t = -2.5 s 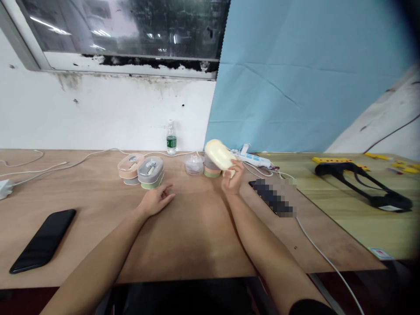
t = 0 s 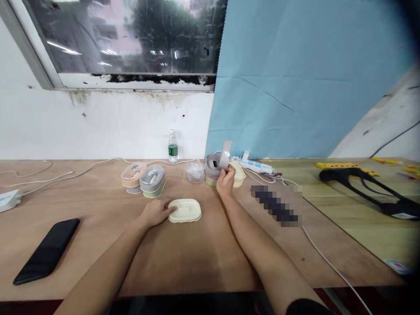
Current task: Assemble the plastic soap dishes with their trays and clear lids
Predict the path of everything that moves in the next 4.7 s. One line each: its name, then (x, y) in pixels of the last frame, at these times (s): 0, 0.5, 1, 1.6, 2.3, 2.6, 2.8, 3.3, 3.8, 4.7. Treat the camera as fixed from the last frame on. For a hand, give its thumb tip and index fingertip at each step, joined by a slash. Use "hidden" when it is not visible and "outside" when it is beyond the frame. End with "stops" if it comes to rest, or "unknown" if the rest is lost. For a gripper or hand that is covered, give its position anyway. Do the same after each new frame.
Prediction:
gray slotted soap tray: (225, 155) (236, 158) (186, 187) (184, 198) (185, 208) stops
clear soap dish lid: (195, 170) (195, 170) (195, 170) (195, 170) (195, 170) (195, 170) (194, 169) (196, 163) (191, 188) (186, 205)
left hand: (175, 207)/(177, 201) (176, 206)/(177, 202) (171, 195)/(170, 185) (172, 194)/(176, 193) (174, 200)/(176, 202) (174, 201)/(175, 203) (174, 201)/(175, 203) (174, 202)/(176, 202) (173, 197)/(173, 192) (176, 201)/(176, 194)
right hand: (224, 171)/(225, 168) (227, 176)/(231, 170) (205, 190)/(203, 190) (202, 191)/(196, 190) (197, 191)/(197, 184) (201, 177)/(202, 168) (200, 173)/(201, 164) (198, 176)/(200, 172) (206, 196)/(207, 191) (196, 199)/(205, 212)

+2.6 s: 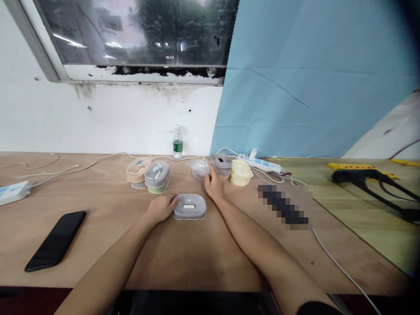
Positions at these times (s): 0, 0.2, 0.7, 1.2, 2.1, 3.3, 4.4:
cream soap dish base: (190, 209) (190, 210) (190, 209) (190, 210) (191, 209) (148, 168) (138, 165)
gray slotted soap tray: (190, 206) (190, 207) (190, 206) (191, 206) (191, 206) (147, 165) (138, 162)
clear soap dish lid: (200, 166) (200, 166) (202, 161) (197, 186) (191, 202) (146, 162) (138, 160)
left hand: (179, 198)/(180, 200) (179, 198)/(180, 200) (179, 199)/(180, 200) (177, 194)/(177, 189) (181, 198)/(180, 191) (152, 179)/(128, 163) (136, 172)/(117, 165)
right hand: (207, 175)/(208, 165) (205, 170)/(207, 161) (204, 174)/(205, 170) (212, 195)/(212, 189) (201, 197)/(210, 210) (209, 187)/(208, 196) (212, 186)/(212, 193)

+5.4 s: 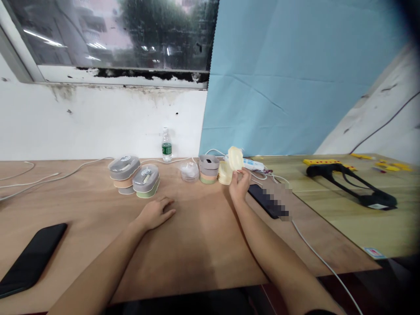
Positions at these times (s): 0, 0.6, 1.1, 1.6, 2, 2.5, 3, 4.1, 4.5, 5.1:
cream soap dish base: (235, 158) (180, 203) (184, 209) (184, 208) (183, 209) (184, 209) (184, 213) (184, 206) stops
gray slotted soap tray: (209, 163) (209, 163) (209, 163) (208, 163) (213, 157) (191, 176) (181, 196) (184, 202) stops
left hand: (174, 211)/(175, 203) (174, 207)/(168, 187) (174, 209)/(175, 201) (173, 209)/(174, 201) (173, 209)/(174, 202) (172, 205)/(166, 187) (167, 198)/(163, 182) (172, 199)/(172, 200) (174, 202)/(172, 200) (173, 202)/(172, 200)
right hand: (235, 174)/(237, 172) (192, 196)/(197, 203) (211, 178)/(213, 171) (215, 172)/(216, 163) (214, 173)/(214, 170) (199, 194)/(203, 189) (199, 192)/(202, 202) (194, 189)/(196, 197) (193, 190)/(198, 199) (192, 192)/(202, 201)

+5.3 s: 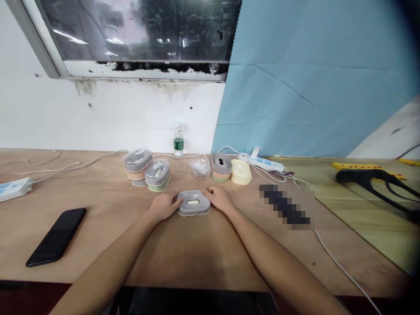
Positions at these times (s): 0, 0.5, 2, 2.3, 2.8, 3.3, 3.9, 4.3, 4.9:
cream soap dish base: (194, 206) (193, 206) (193, 207) (193, 206) (192, 204) (192, 205) (192, 204) (193, 205) (162, 172)
gray slotted soap tray: (194, 202) (193, 203) (193, 203) (193, 203) (192, 200) (192, 202) (192, 201) (193, 201) (162, 169)
clear soap dish lid: (200, 166) (200, 166) (193, 191) (194, 192) (192, 197) (192, 198) (192, 197) (193, 197) (162, 166)
left hand: (183, 199)/(179, 203) (183, 199)/(179, 203) (182, 197)/(180, 181) (183, 198)/(178, 179) (186, 207)/(182, 189) (187, 212)/(182, 191) (185, 213)/(182, 191) (187, 220)/(184, 186) (168, 182)/(146, 164)
right hand: (202, 190)/(212, 199) (203, 188)/(210, 196) (210, 194)/(206, 196) (207, 192)/(210, 207) (204, 194)/(212, 209) (205, 196)/(213, 208) (204, 198)/(213, 210) (204, 198)/(213, 211) (209, 193)/(212, 204)

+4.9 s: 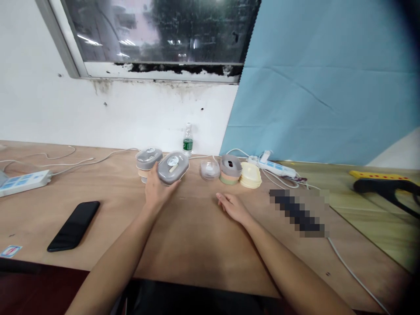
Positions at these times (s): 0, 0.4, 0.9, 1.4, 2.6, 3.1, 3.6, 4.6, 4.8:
cream soap dish base: (251, 172) (251, 172) (251, 172) (251, 172) (210, 199) (199, 208) (203, 210) (202, 214) (202, 214)
gray slotted soap tray: (230, 164) (230, 164) (230, 164) (230, 164) (230, 164) (230, 164) (231, 159) (204, 196) (202, 200)
left hand: (178, 181)/(158, 162) (176, 174)/(153, 160) (173, 179)/(172, 169) (173, 176)/(170, 163) (194, 199)/(190, 179) (194, 196)/(192, 193) (196, 199)/(196, 190) (195, 197)/(192, 182) (192, 193)/(193, 187)
right hand: (218, 193)/(221, 205) (215, 197)/(220, 207) (215, 197)/(222, 207) (255, 180)/(254, 180) (223, 194)/(222, 197) (235, 178)/(237, 173) (231, 172)/(229, 170) (221, 188)/(214, 191) (219, 189)/(215, 193)

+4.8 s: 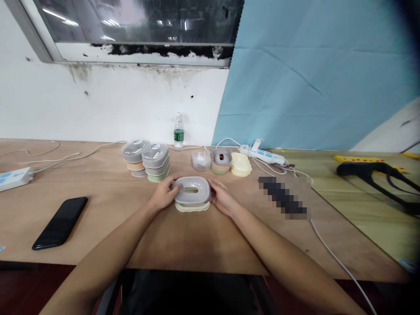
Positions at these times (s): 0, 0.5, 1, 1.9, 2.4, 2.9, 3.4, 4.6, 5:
cream soap dish base: (192, 204) (193, 200) (193, 199) (192, 200) (193, 199) (191, 198) (191, 195) (177, 176) (177, 175)
gray slotted soap tray: (192, 190) (193, 197) (193, 196) (193, 196) (193, 196) (192, 195) (191, 193) (177, 173) (178, 172)
clear soap dish lid: (201, 158) (201, 158) (201, 159) (195, 177) (195, 186) (192, 192) (191, 189) (177, 171) (178, 169)
cream soap dish base: (241, 163) (241, 163) (241, 163) (241, 163) (241, 163) (241, 163) (241, 163) (241, 162) (255, 148)
left hand: (182, 184)/(183, 177) (182, 193)/(185, 189) (182, 190)/(184, 184) (182, 187)/(177, 167) (181, 187)/(180, 173) (180, 188)/(182, 182) (181, 192)/(182, 180) (178, 186)/(177, 171) (178, 185)/(177, 170)
right hand: (208, 179)/(205, 182) (204, 191)/(203, 190) (207, 169)/(207, 161) unknown

